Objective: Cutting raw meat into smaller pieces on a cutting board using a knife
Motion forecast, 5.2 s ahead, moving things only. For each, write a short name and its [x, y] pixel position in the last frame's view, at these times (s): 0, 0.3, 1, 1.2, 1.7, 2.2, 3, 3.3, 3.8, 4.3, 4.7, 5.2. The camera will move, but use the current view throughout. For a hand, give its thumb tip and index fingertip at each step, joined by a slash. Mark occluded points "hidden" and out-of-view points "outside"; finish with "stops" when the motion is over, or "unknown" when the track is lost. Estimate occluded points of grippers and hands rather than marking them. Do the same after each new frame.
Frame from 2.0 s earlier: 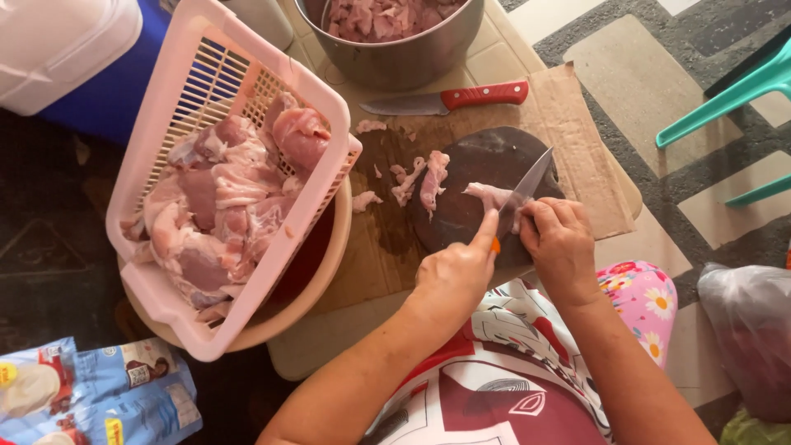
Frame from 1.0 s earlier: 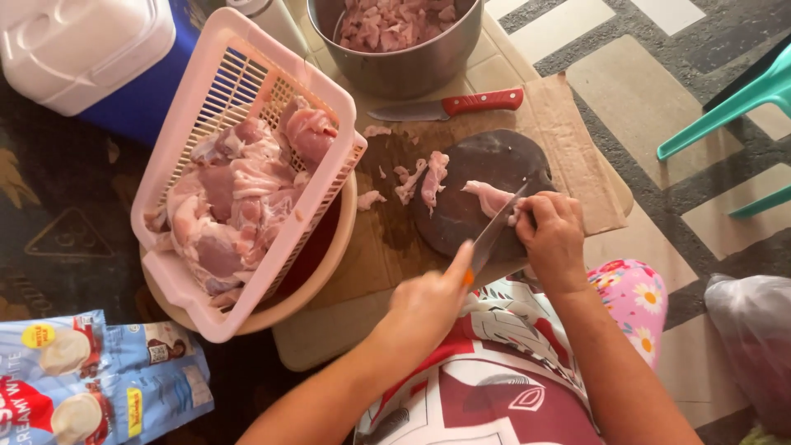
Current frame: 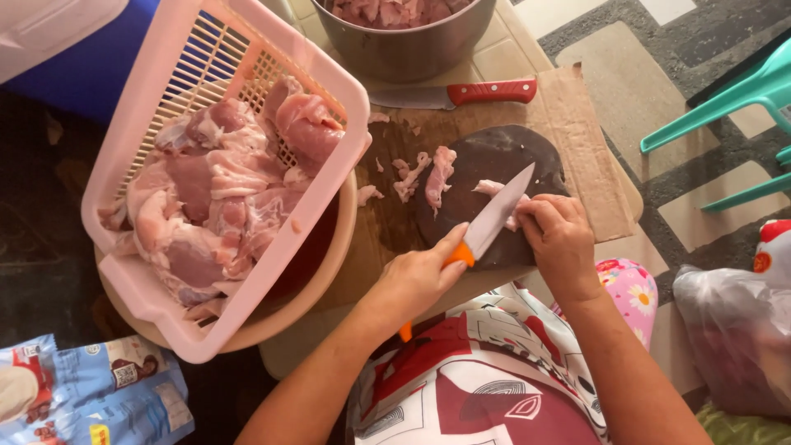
orange-handled knife: [471, 245] [473, 242] [484, 238] [476, 265] [497, 250] [512, 227] [479, 285] [444, 281] [466, 256] [463, 262] [466, 266] [476, 266]
left hand: [462, 265]/[465, 226] [462, 265]/[466, 225] [479, 263]/[480, 221] [469, 290]/[469, 248] [483, 283]/[486, 235] [493, 259]/[506, 220] [461, 309]/[467, 275] [431, 307]/[437, 261] [457, 277]/[458, 240] [454, 282]/[456, 245] [457, 292]/[460, 248] [470, 292]/[469, 245]
right hand: [519, 214]/[521, 208] [520, 213]/[521, 205] [523, 214]/[523, 209] [524, 214]/[524, 211] [527, 216]/[527, 214] [523, 214]/[524, 209] [538, 213]/[538, 197] [544, 206]/[532, 201] [514, 216]/[517, 207] stops

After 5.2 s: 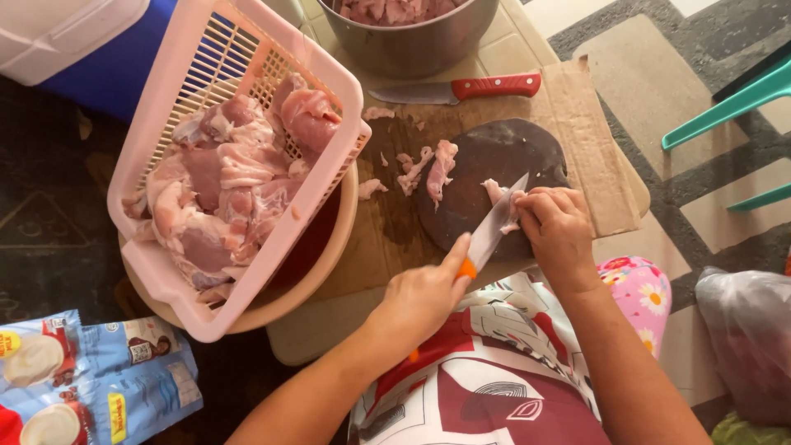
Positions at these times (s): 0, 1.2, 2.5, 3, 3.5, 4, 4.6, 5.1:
orange-handled knife: [473, 257] [431, 310] [391, 271] [387, 264] [384, 264] [415, 218] [445, 222] [493, 199]
small pale piece of raw meat: [502, 198] [501, 200] [502, 181] outside hidden hidden hidden hidden
thin strip of raw meat: [440, 171] [440, 171] [440, 171] [440, 171] [469, 183] [499, 192] [504, 195] [489, 190]
left hand: [466, 283]/[467, 237] [419, 331]/[425, 289] [383, 291]/[381, 260] [379, 288]/[374, 252] [374, 285]/[376, 253] [409, 237]/[405, 203] [431, 250]/[439, 211] [452, 230]/[486, 205]
right hand: [517, 204]/[519, 203] [546, 180]/[556, 167] [508, 193]/[502, 175] outside [485, 186]/[487, 177] [538, 230]/[531, 222] [528, 222]/[530, 203] [513, 203]/[517, 202]

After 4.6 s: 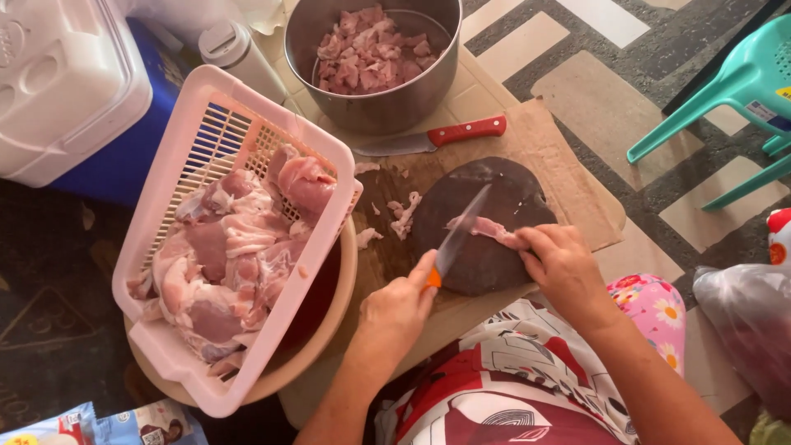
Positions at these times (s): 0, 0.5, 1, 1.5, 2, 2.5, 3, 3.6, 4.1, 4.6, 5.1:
orange-handled knife: [441, 263] [482, 236] [475, 241] [411, 328] [432, 282] [416, 287] [426, 290] [425, 285] [465, 282] [470, 286] [477, 277]
thin strip of raw meat: [492, 230] [477, 226] [471, 228] [471, 228] [481, 230] [469, 234] [501, 241] [502, 216] [508, 250] stops
left hand: [432, 292]/[434, 254] [449, 270]/[476, 242] [446, 275]/[476, 247] [405, 355]/[403, 311] [428, 301]/[422, 267] [409, 309]/[404, 273] [418, 311]/[416, 276] [418, 307]/[414, 272] [456, 299]/[459, 270] [463, 304]/[461, 274] [472, 297]/[465, 262]
right hand: [518, 252]/[517, 234] [501, 236]/[505, 234] [500, 256]/[503, 250] [396, 207]/[384, 193] [470, 234]/[496, 244] [457, 238]/[482, 233] [494, 234]/[501, 225] [491, 236]/[507, 240] [506, 240]/[506, 233] stops

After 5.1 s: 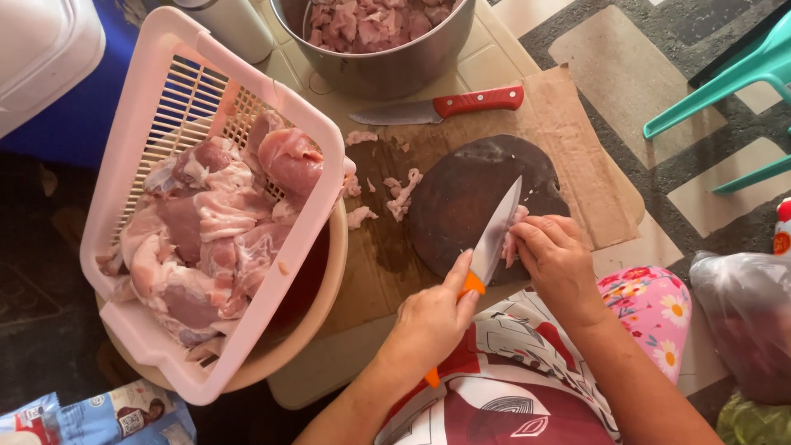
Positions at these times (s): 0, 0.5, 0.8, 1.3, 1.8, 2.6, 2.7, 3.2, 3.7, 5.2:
orange-handled knife: [478, 272] [491, 257] [477, 306] [450, 280] [469, 289] [394, 295] [388, 297] [380, 293] [381, 295] [373, 324]
thin strip of raw meat: [513, 236] [515, 239] [514, 242] [512, 233] [515, 240] [506, 227] [511, 228] outside hidden hidden
left hand: [472, 295]/[467, 253] [488, 284]/[480, 239] [472, 334]/[465, 287] [445, 308]/[438, 260] [463, 311]/[457, 269] [385, 317]/[385, 278] [378, 318]/[382, 279] [369, 314]/[374, 275] [372, 317]/[372, 277] [368, 346]/[359, 311]
right hand: [515, 236]/[513, 227] [514, 238]/[513, 229] [515, 237]/[514, 228] [532, 224]/[540, 208] [517, 233]/[520, 218] [508, 228]/[514, 229] [517, 219]/[517, 226] outside [405, 163]/[411, 156] [362, 163]/[368, 162]

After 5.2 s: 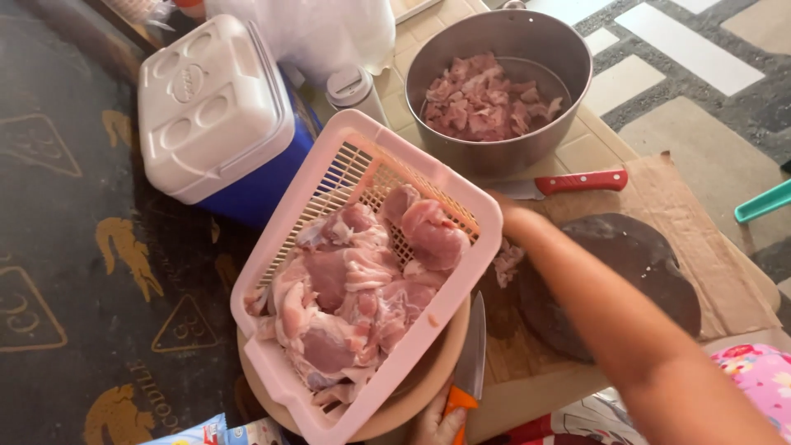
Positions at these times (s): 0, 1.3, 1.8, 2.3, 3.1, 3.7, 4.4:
orange-handled knife: [466, 388] hidden hidden [472, 383] [510, 370] [559, 361] [586, 311]
large slab of raw meat: [433, 232] [434, 196] [405, 180] [621, 133] [558, 256] [557, 259] [541, 249]
right hand: [467, 228]/[472, 227] [403, 181]/[408, 177] [363, 157]/[366, 134] [642, 4]/[644, 30] [611, 344]/[594, 338] [647, 332]/[628, 308] [605, 291]/[622, 284]

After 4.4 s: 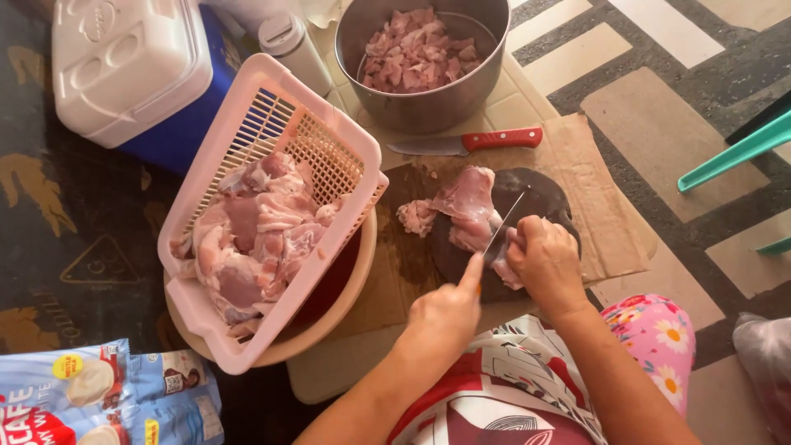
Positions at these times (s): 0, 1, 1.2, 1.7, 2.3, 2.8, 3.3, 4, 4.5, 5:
orange-handled knife: [483, 257] [473, 277] [466, 275] [488, 256] [445, 274] [476, 286] [462, 279] [466, 305] [438, 298] [421, 297]
short pink chunk of raw meat: hidden [521, 257] [521, 250] [528, 240] [525, 242] [523, 254] [576, 255] [505, 243] [499, 243] [497, 242]
left hand: [472, 294]/[481, 257] [445, 320]/[466, 283] [448, 316]/[457, 279] [463, 297]/[486, 262] [432, 308]/[443, 272] [439, 337]/[467, 290] [421, 330]/[458, 280] [454, 324]/[462, 288] [429, 317]/[430, 284] [414, 320]/[410, 282]
right hand: [513, 243]/[526, 237] [539, 240]/[541, 221] [514, 256]/[522, 238] [508, 270]/[506, 259] [515, 273]/[511, 269] [526, 244]/[536, 232] [589, 236]/[605, 235] [558, 245]/[558, 242] [507, 260]/[505, 252] [653, 251]/[664, 236]

